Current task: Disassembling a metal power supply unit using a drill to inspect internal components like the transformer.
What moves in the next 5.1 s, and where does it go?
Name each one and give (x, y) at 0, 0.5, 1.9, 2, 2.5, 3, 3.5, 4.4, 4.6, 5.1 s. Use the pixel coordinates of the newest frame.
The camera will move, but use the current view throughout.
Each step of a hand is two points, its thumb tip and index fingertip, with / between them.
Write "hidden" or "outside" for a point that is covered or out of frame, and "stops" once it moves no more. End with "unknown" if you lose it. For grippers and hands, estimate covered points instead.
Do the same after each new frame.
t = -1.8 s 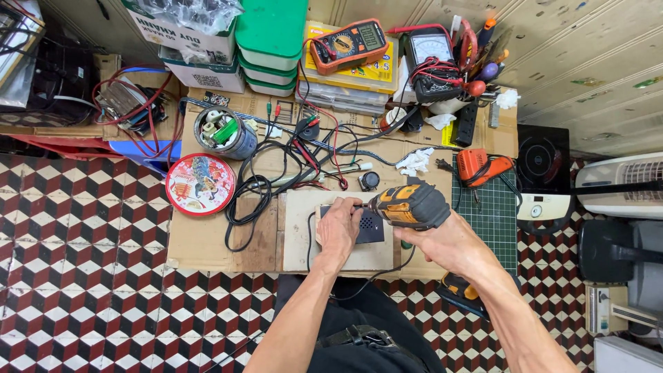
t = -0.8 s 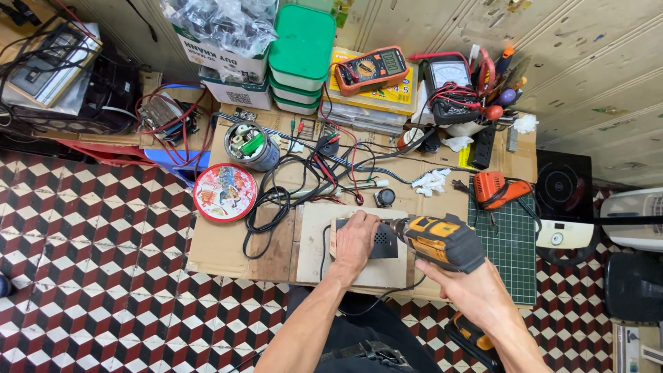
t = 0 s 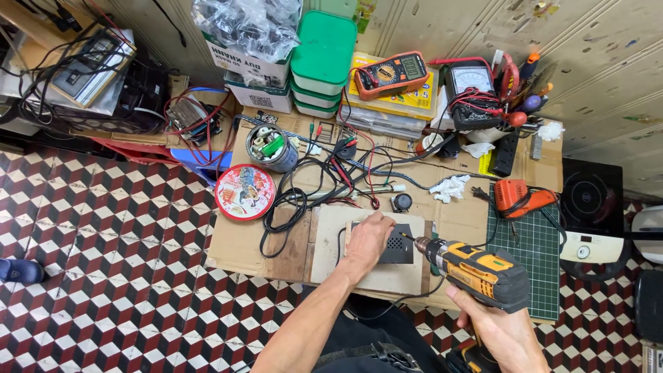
yellow and black cordless drill: (483, 273) (470, 257) (451, 231) (449, 231) (487, 271) (437, 289) (425, 286) (398, 273) (398, 274) (401, 280)
left hand: (392, 230)/(392, 226) (393, 230)/(393, 222) (392, 229)/(395, 222) (393, 229)/(395, 222) (387, 215)/(386, 214) (354, 246)/(354, 240) (361, 254)/(357, 251) stops
right hand: (449, 288)/(454, 282) (442, 275)/(447, 268) (425, 253)/(432, 236) (426, 256)/(430, 235) (452, 289)/(453, 281) (409, 307)/(412, 300) (400, 304)/(406, 299) (387, 296)/(407, 277) (385, 295)/(399, 282) (385, 298)/(398, 284)

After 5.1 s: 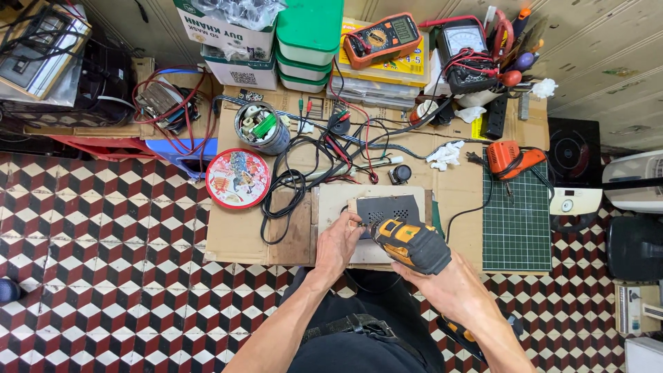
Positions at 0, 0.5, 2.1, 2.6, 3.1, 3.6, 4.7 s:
yellow and black cordless drill: (411, 245) (418, 245) hidden (593, 264) (532, 220) stops
dark U-shaped vented metal cover: (386, 210) (386, 210) (386, 210) (386, 210) (386, 210) (382, 212) (395, 223)
power supply chassis with transformer and cord: (384, 216) (384, 216) (384, 216) (384, 216) (384, 216) (380, 214) (395, 226)
left hand: (361, 232)/(356, 220) (363, 230)/(358, 221) (230, 165)/(235, 158) (265, 224)/(264, 214) (354, 248)/(330, 221) (363, 236)/(347, 182) (381, 213)/(367, 208)

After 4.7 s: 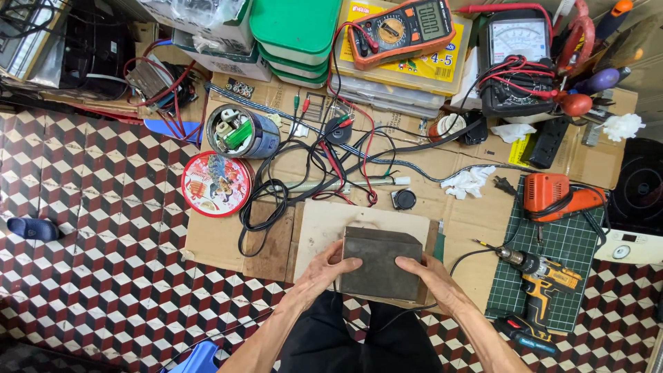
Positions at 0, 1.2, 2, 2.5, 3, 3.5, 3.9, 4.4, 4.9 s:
dark U-shaped vented metal cover: (380, 265) (387, 252) (338, 334) outside (260, 344) (211, 289) (402, 299) outside (617, 108)
power supply chassis with transformer and cord: (380, 267) (387, 250) stops
left hand: (358, 264)/(352, 243) (383, 284)/(345, 254) (277, 325)/(315, 301) outside/(289, 344) (227, 350)/(254, 331) (198, 303)/(207, 290) (371, 301)/(377, 285) (421, 264)/(407, 235) (343, 309)/(332, 295)
right hand: (402, 263)/(404, 258) (404, 261)/(411, 250) outside outside (281, 365)/(279, 354) (331, 321)/(336, 295) (449, 362)/(438, 331) outside (614, 133)/(611, 134)

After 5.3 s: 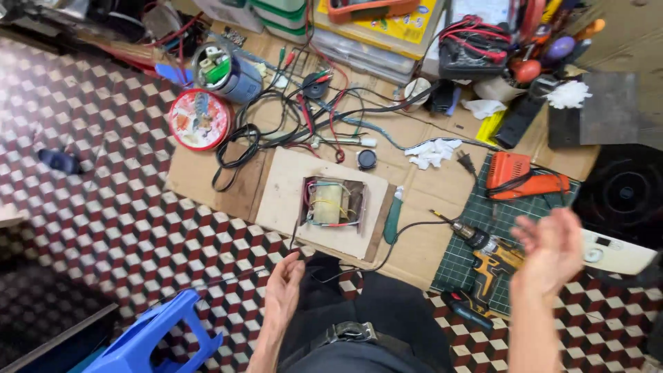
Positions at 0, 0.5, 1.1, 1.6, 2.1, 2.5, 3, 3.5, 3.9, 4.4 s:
dark U-shaped vented metal cover: (599, 110) (599, 110) (599, 110) (599, 110) (599, 110) (591, 116) (643, 172) (611, 253) (543, 261) (480, 286)
silver bar of stacked magnets: hidden hidden hidden hidden hidden hidden (655, 120) (607, 211) (554, 203) (492, 253)
left hand: (301, 267)/(299, 257) (286, 238)/(281, 226) (297, 235)/(294, 213) (299, 227)/(287, 201) (418, 216)/(423, 196) (586, 187)/(580, 161) (647, 176)/(626, 145) (622, 204)/(620, 186) (567, 220)/(569, 212) (520, 268)/(497, 247)
right hand: (545, 218)/(558, 208) (429, 269)/(432, 256) (359, 261)/(362, 251) (421, 244)/(414, 241) (591, 173)/(582, 170) (607, 131)/(598, 126) outside outside (580, 270)/(563, 250) (519, 261)/(521, 236)

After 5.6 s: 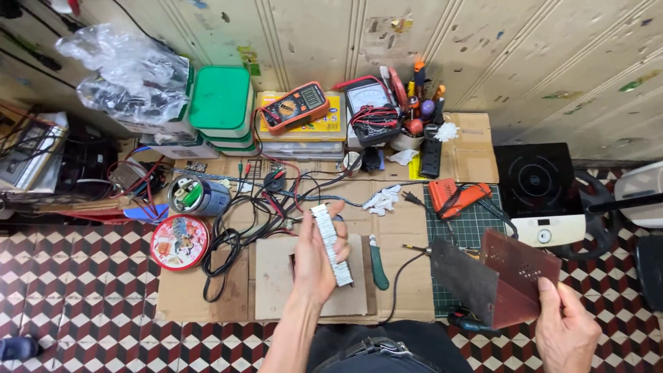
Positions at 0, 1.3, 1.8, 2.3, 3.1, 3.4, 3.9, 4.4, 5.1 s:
dark U-shaped vented metal cover: (493, 281) hidden hidden hidden (403, 275) (280, 307) (170, 306) (181, 294) (166, 295)
silver bar of stacked magnets: (331, 245) (445, 184) (447, 130) (450, 136) stops
left hand: (300, 211)/(334, 204) (452, 170)/(450, 159) (456, 130)/(451, 122) (481, 177)/(478, 173) (391, 310)/(353, 248) (244, 337)/(216, 319) (136, 327)/(152, 332) (145, 313)/(163, 315) (292, 300)/(284, 286)

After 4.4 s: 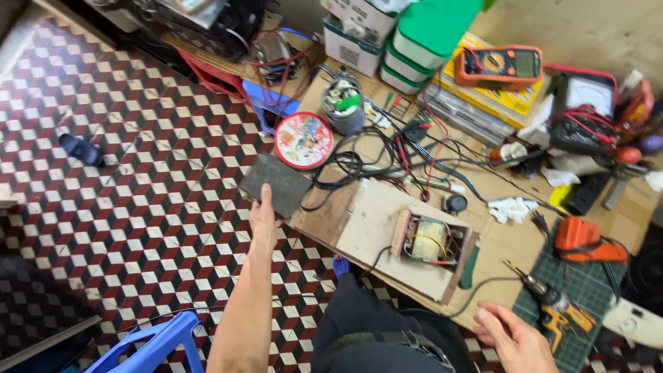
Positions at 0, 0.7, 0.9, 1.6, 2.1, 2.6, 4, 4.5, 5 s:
dark U-shaped vented metal cover: (275, 185) (261, 179) stops
left hand: (264, 187)/(265, 197) (410, 261)/(402, 242) (409, 257)/(404, 241) (412, 259)/(408, 242) (413, 257)/(408, 241) (413, 257)/(409, 241) (354, 101)/(331, 74) (344, 88)/(340, 74) (345, 86)/(343, 76)
right hand: (483, 310)/(481, 307) (478, 332)/(470, 327) (483, 333)/(474, 330) (475, 326)/(467, 323) stops

